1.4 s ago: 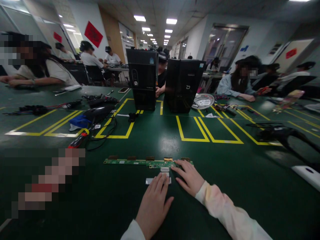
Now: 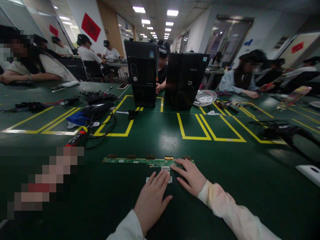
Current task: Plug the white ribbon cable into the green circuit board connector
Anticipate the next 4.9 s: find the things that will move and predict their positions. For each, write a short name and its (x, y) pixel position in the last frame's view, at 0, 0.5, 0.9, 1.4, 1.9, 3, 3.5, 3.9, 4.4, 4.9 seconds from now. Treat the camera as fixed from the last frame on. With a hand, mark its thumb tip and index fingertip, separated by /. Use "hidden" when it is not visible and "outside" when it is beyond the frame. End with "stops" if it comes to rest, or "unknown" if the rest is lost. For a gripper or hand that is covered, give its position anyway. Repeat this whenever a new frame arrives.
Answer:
white ribbon cable: (151, 179) (169, 179) (169, 179) (150, 179) (151, 179) (150, 183) (151, 184) (151, 182) (164, 179) (154, 188)
left hand: (171, 195)/(171, 176) (168, 190)/(172, 176) (165, 184)/(172, 176) (169, 192)/(171, 177) (170, 195)/(168, 177) (177, 189)/(170, 174) (177, 188)/(171, 173) (176, 189)/(170, 173) (164, 193)/(166, 175) (125, 188)/(125, 173)

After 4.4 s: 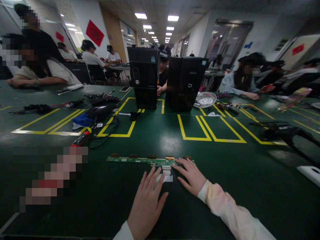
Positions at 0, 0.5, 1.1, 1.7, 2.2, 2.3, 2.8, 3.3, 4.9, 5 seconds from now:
white ribbon cable: (165, 178) (155, 187) (155, 187) (155, 187) (173, 181) (181, 178) (215, 168) (237, 155) (245, 153) (245, 153)
long green circuit board: (151, 161) (148, 160) (147, 161) (148, 164) (172, 164) (184, 163) (229, 163) (256, 155) (266, 156) (267, 156)
left hand: (165, 191)/(167, 174) (127, 186)/(127, 172) (127, 182)/(127, 171) (105, 208)/(104, 194) (91, 209)/(96, 197) (101, 198)/(105, 188) (124, 177)/(124, 163) (126, 178)/(127, 165) stops
right hand: (180, 178)/(173, 167) (181, 176)/(173, 172) (170, 187)/(164, 173) (171, 188)/(164, 172) (189, 188)/(183, 171) (198, 186)/(192, 170) (231, 180)/(229, 168) (248, 165)/(253, 162) (257, 161)/(263, 161) (259, 162)/(264, 163)

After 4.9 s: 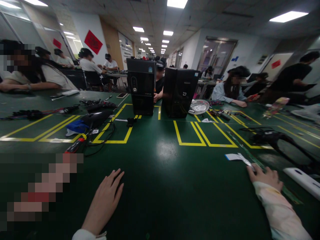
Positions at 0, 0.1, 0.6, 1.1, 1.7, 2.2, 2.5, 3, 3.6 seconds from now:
white ribbon cable: (237, 157) (237, 157) (237, 157) (237, 158) (239, 164) (238, 164) (238, 164) (184, 183) (140, 203)
right hand: (248, 165)/(253, 164) (250, 166)/(254, 166) (249, 164)/(252, 165) (250, 165)/(250, 165) (252, 168)/(251, 167) (249, 170)/(250, 167) (247, 170)/(247, 166) (197, 186)/(191, 176) (152, 211)/(146, 192)

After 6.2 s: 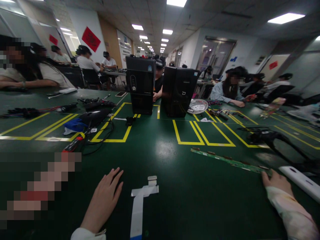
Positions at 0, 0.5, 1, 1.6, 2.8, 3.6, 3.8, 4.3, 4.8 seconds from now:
white ribbon cable: (139, 201) (139, 201) (139, 201) (139, 201) (146, 182) stops
long green circuit board: (231, 162) (208, 157) (161, 153) (146, 153) (146, 163) stops
left hand: (122, 184)/(122, 171) (122, 184)/(122, 171) (122, 184)/(123, 171) (122, 184)/(123, 171) (163, 196)/(164, 179) (164, 194)/(165, 178) unknown
right hand: (264, 170)/(271, 171) (236, 162)/(239, 160) (191, 162)/(192, 154) (170, 167)/(167, 157) (171, 183)/(167, 168) (174, 180)/(169, 168) (172, 181)/(167, 169) stops

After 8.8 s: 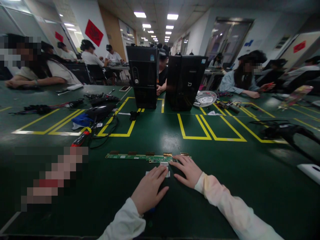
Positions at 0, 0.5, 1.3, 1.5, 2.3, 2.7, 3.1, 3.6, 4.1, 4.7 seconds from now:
white ribbon cable: (149, 174) (166, 173) (152, 182) (152, 182) (160, 180) (191, 176) (215, 175) (232, 167) (245, 154) (245, 150)
long green circuit board: (149, 157) (149, 158) (149, 157) (149, 157) (162, 156) (199, 159) (229, 165) (249, 163) (262, 155) (265, 154)
left hand: (167, 187)/(169, 170) (165, 181)/(170, 170) (133, 190)/(138, 177) (134, 187)/(138, 175) (135, 187)/(139, 174) stops
right hand: (176, 176)/(170, 163) (175, 175)/(170, 163) (171, 178)/(164, 166) (171, 180)/(164, 166) (181, 187)/(175, 169) (212, 192)/(208, 174) (236, 196)/(235, 180) (251, 188)/(255, 177) (258, 167)/(266, 164) (262, 162)/(261, 161)

